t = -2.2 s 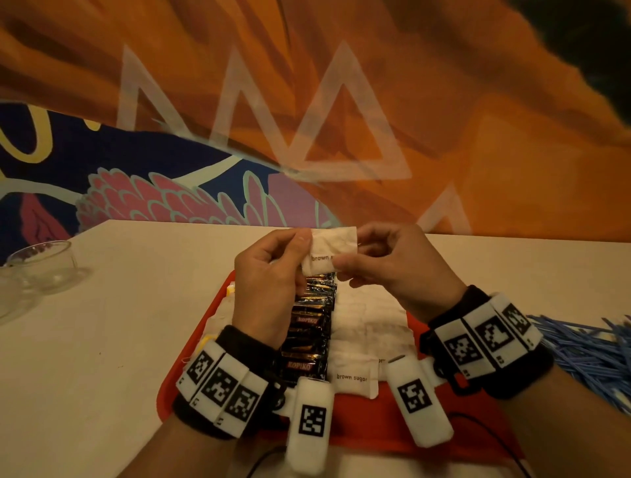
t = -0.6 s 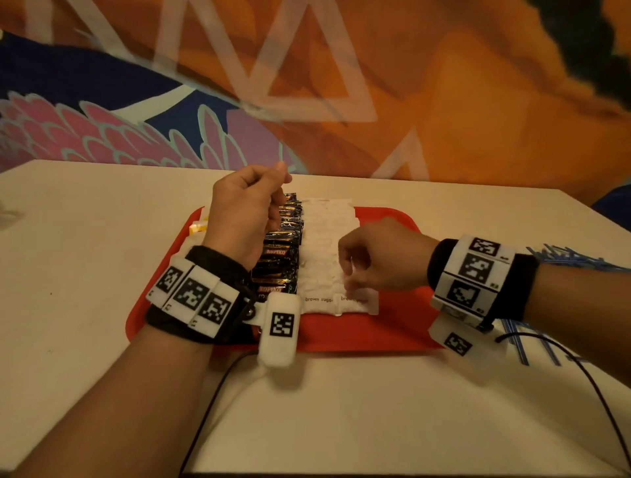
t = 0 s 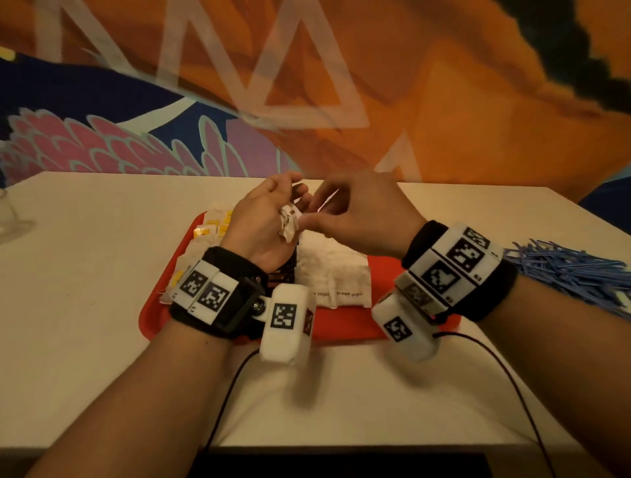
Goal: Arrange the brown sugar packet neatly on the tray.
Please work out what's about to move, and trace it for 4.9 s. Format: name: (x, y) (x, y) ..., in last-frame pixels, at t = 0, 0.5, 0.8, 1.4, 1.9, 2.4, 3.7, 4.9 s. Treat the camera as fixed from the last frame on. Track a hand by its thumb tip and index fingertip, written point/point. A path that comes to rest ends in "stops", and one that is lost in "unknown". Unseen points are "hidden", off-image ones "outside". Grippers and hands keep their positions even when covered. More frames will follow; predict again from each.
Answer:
white brown sugar packet: (289, 222) (303, 216) (321, 220) (326, 204) (323, 226) (314, 230) (316, 304) (318, 302)
left hand: (288, 178)/(304, 177) (267, 183)/(280, 171) (316, 191)/(316, 211) (309, 204)/(312, 192) (307, 206)/(309, 205) (297, 206)/(298, 211) (265, 209)/(274, 225) (290, 213)/(279, 201)
right hand: (296, 219)/(311, 214) (314, 230)/(319, 220) (326, 218)/(335, 209) (328, 208)/(342, 202) (326, 204)/(324, 201) (326, 231)/(339, 227) (317, 297)/(321, 286) (308, 236)/(320, 213)

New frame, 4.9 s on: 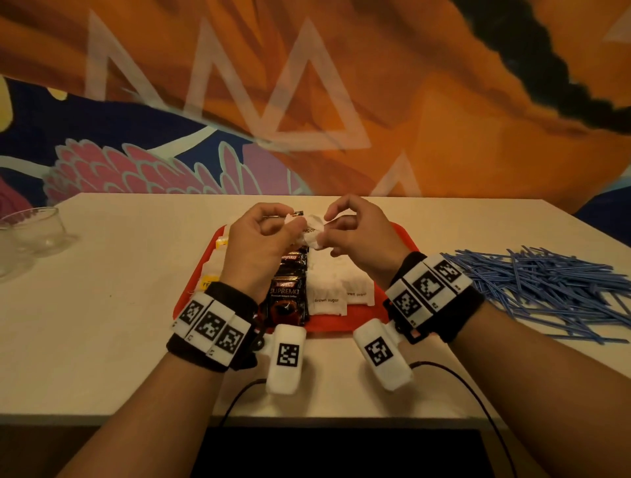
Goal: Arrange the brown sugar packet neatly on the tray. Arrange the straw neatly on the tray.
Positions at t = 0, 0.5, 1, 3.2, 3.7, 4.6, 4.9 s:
white brown sugar packet: (310, 230) (318, 225) (321, 228) (350, 309) stops
left hand: (303, 222)/(293, 212) (311, 223)/(290, 220) (305, 233)/(308, 219) unknown
right hand: (318, 241)/(328, 221) (331, 222)/(342, 213) (333, 228)/(329, 200) unknown

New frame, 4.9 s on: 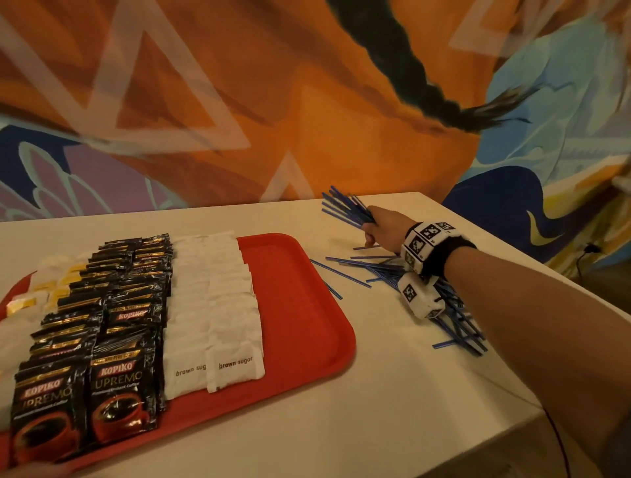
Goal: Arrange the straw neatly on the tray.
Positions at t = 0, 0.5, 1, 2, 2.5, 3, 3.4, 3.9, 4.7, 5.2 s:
bundle of blue straws: hidden hidden hidden (255, 150) (191, 147) (197, 145) (194, 160) (174, 170) (131, 172) (155, 165)

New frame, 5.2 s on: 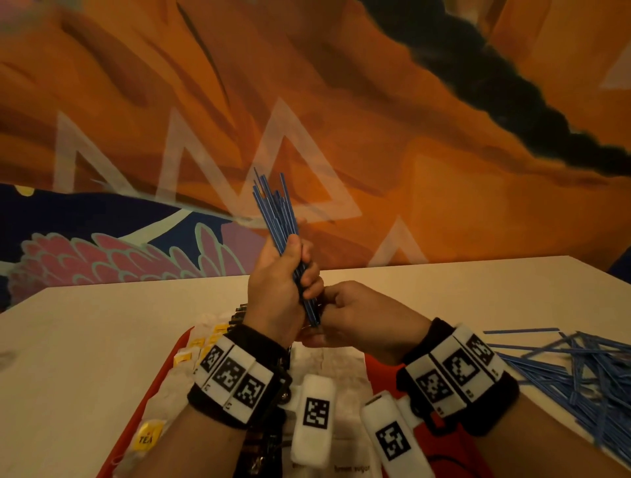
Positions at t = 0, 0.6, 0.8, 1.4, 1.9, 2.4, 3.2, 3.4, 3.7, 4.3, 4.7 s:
bundle of blue straws: (291, 252) (366, 283) (351, 261) (311, 248) (336, 282) (342, 279) (353, 264) (352, 264) (341, 264) (378, 263) (411, 302)
left hand: (294, 235)/(303, 226) (396, 298)/(364, 312) (369, 269)/(352, 297) (342, 241)/(339, 269) (339, 287)/(336, 286) (355, 295)/(349, 259) (351, 245)/(352, 251) (344, 232)/(348, 249) (325, 227)/(323, 252) (351, 230)/(339, 238) (410, 288)/(409, 295)
right hand: (318, 327)/(300, 325) (361, 216)/(351, 246) (402, 185)/(371, 186) (343, 225)/(303, 276) (324, 258)/(326, 269) (359, 279)/(370, 290) (406, 189)/(359, 207) (372, 207)/(357, 213) (344, 300)/(336, 262) (382, 287)/(395, 287) (416, 334)/(429, 334)

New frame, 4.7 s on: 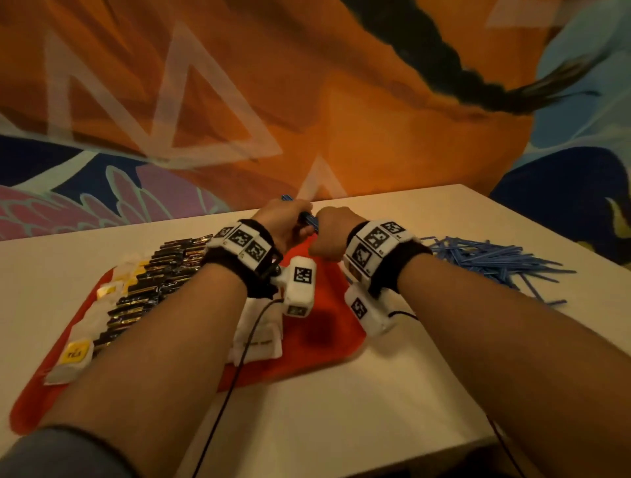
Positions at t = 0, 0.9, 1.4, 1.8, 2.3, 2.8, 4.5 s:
bundle of blue straws: (308, 218) (327, 265) (323, 264) (320, 263) (318, 263) stops
bundle of blue straws: hidden hidden hidden hidden hidden (416, 275) (381, 233)
left hand: (310, 208)/(308, 213) (321, 248)/(311, 247) unknown
right hand: (313, 244)/(322, 242) (340, 263)/(342, 261) (327, 261)/(315, 258) (325, 270)/(317, 260) (439, 258)/(437, 245) (469, 265)/(466, 253) (472, 251)/(455, 242)

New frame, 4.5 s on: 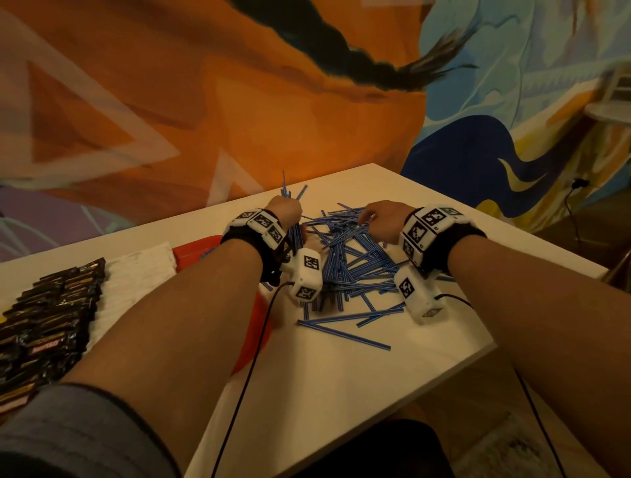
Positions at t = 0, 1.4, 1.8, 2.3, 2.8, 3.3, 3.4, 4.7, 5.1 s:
bundle of blue straws: (292, 225) (270, 175) (231, 162) (213, 174) (200, 206) (151, 220) (141, 218) (87, 201) (74, 207)
single blue straw: hidden hidden hidden (155, 129) (163, 149) (182, 178) (165, 196) hidden hidden
left hand: (299, 215)/(303, 218) (275, 131)/(272, 163) (216, 115)/(231, 152) (202, 124)/(215, 161) (197, 169)/(209, 176) (135, 168)/(147, 187) (115, 165)/(134, 187) (79, 146)/(89, 185) (93, 162)/(94, 214)
right hand: (371, 229)/(358, 222) (285, 162)/(279, 148) (253, 231)/(258, 238) (237, 238)/(224, 228) (134, 155)/(135, 134) (161, 175)/(167, 172) (148, 195)/(156, 183) (123, 191)/(112, 279) (101, 197)/(88, 272)

